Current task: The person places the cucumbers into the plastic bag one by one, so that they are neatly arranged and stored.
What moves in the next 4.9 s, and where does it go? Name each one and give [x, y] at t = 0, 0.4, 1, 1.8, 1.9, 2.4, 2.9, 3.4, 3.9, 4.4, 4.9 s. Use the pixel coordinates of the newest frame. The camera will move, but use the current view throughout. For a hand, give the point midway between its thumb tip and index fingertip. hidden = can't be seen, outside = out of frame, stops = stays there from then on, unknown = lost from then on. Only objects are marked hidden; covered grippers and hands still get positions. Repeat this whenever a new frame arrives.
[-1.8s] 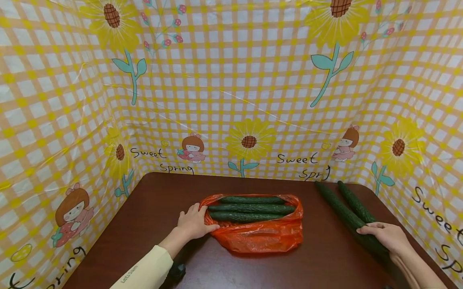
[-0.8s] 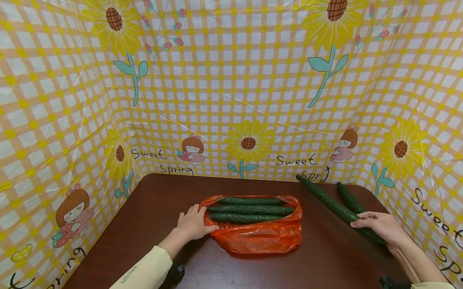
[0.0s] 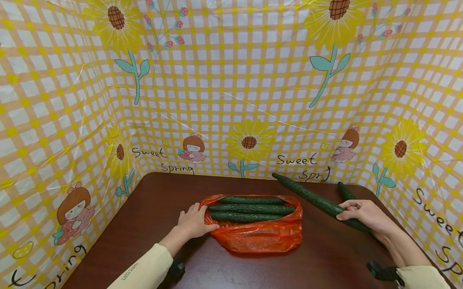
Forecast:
long dark green cucumber: [320, 202] [308, 201] [290, 198] [272, 203] [269, 203] [264, 203] [258, 202] [254, 201] stops
right hand: [346, 209] [336, 206] [320, 203] [303, 204] [302, 204] [295, 202] [289, 201] [287, 199] [289, 199] [289, 200] [285, 199]

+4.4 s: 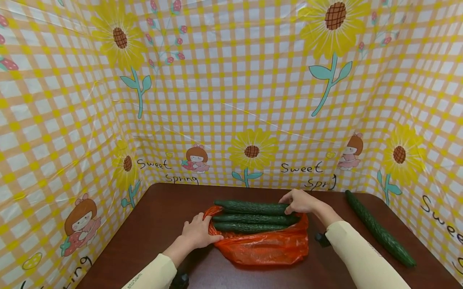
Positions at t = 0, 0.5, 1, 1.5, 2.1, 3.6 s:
right hand: [293, 208] [289, 207] [297, 199] [322, 202] [352, 204] unknown

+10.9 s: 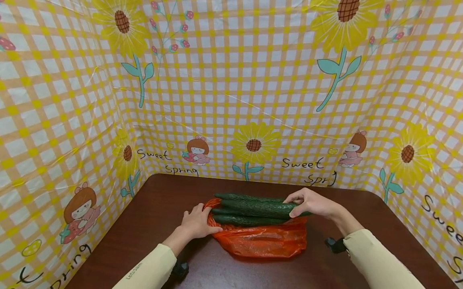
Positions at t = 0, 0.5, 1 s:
long dark green cucumber: [263, 208] [256, 210] [254, 212]
right hand: [297, 206] [288, 208] [288, 212]

